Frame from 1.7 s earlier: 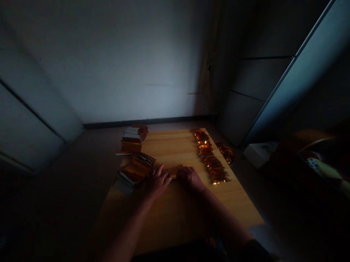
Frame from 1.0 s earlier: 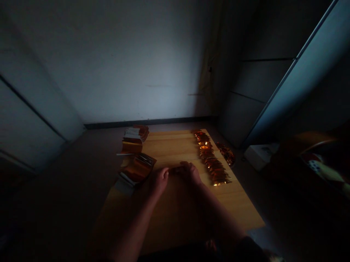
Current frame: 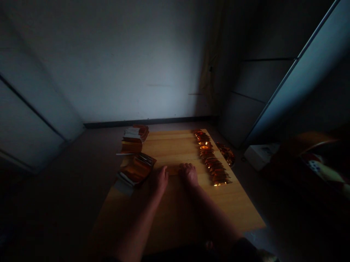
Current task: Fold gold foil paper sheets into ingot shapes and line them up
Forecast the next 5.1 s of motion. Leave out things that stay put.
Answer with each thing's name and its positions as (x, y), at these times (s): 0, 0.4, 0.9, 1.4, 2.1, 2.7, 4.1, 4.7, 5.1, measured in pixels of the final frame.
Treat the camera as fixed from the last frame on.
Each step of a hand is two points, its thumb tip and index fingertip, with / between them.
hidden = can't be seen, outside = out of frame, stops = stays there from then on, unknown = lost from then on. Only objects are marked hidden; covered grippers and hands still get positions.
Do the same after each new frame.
left hand: (166, 172)/(166, 167) (166, 171)/(166, 167) (166, 172)/(166, 173) (168, 173)/(167, 174) (164, 174)/(167, 173) (165, 174)/(167, 173) (166, 178)/(170, 179) stops
right hand: (181, 169)/(179, 168) (182, 170)/(180, 169) (183, 169)/(182, 171) (177, 171)/(181, 168) (184, 172)/(183, 171) (184, 171)/(182, 164) (180, 177)/(178, 177) (183, 173)/(182, 175) (183, 170)/(182, 170)

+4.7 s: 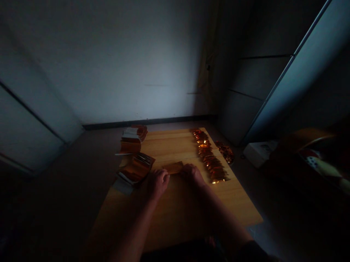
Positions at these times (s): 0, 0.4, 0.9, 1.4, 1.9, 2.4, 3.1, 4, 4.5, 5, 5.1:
right hand: (182, 172)/(181, 173) (181, 168)/(181, 169) (182, 168)/(181, 167) (183, 168)/(182, 167) (183, 167)/(181, 169) (181, 169)/(178, 169) (175, 173)/(179, 168) (182, 166)/(177, 165) (175, 169)/(176, 167) (179, 169)/(180, 166) (183, 168)/(183, 166)

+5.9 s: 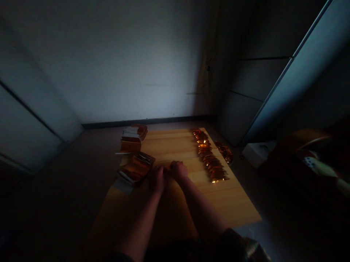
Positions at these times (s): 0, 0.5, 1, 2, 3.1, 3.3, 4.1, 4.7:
gold foil paper sheet: (170, 168) (169, 168) (171, 169) (175, 168) (174, 169) (174, 169) (175, 175) (172, 173)
left hand: (163, 170)/(165, 171) (162, 172)/(166, 171) (163, 173)/(166, 171) (165, 175)/(165, 175) (164, 175)/(163, 166) (164, 175)/(165, 169) (163, 181)/(171, 178) (168, 179)/(171, 176)
right hand: (169, 170)/(171, 168) (166, 172)/(171, 168) (179, 171)/(177, 168) (184, 174)/(183, 165) (184, 171)/(181, 169) (185, 172)/(180, 171) (184, 177)/(182, 178) (175, 173)/(175, 171)

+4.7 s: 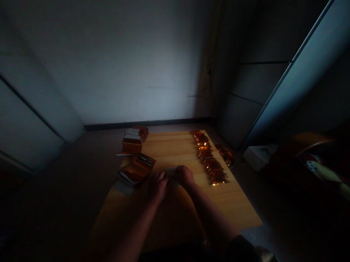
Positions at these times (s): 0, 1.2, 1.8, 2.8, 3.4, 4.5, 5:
gold foil paper sheet: (172, 175) (176, 176) (176, 175) (175, 172) (175, 174) (175, 177) (179, 179)
right hand: (176, 175)/(175, 173) (184, 184)/(181, 180) (184, 186)/(181, 180) (183, 171)/(182, 166) (179, 170)/(178, 171) (179, 180)/(178, 179) (185, 184)/(182, 181)

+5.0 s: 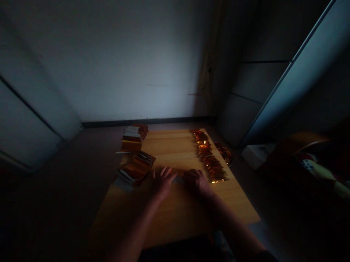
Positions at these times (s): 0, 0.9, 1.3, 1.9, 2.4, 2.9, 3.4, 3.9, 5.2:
left hand: (167, 181)/(176, 175) (173, 183)/(176, 178) (175, 181)/(177, 178) (172, 183)/(176, 181) (169, 186)/(175, 182) (170, 187)/(178, 181) (169, 188)/(177, 181) (170, 187)/(177, 181) (171, 180)/(172, 181)
right hand: (185, 182)/(181, 178) (182, 178)/(182, 179) (183, 181)/(181, 178) (180, 178)/(179, 177) (179, 176)/(178, 176) (181, 176)/(178, 176) (181, 175)/(179, 174) (182, 176)/(180, 174) (183, 178)/(180, 178)

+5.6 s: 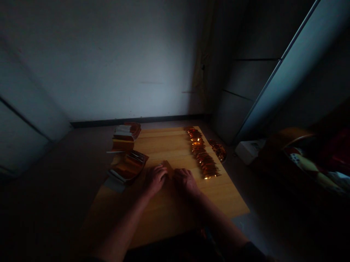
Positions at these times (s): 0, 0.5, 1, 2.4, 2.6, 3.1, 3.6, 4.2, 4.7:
left hand: (164, 176)/(168, 174) (164, 180)/(167, 180) (166, 180)/(165, 180) (160, 187)/(166, 181) (159, 187)/(166, 183) (158, 188)/(167, 182) (158, 189)/(166, 183) (160, 190)/(167, 184) (161, 189)/(165, 185)
right hand: (174, 180)/(171, 179) (172, 182)/(170, 180) (173, 178)/(170, 176) (169, 180)/(167, 179) (169, 178)/(168, 178) (167, 176)/(169, 176) (167, 177)/(169, 175) (168, 176)/(168, 175) (169, 174)/(169, 174)

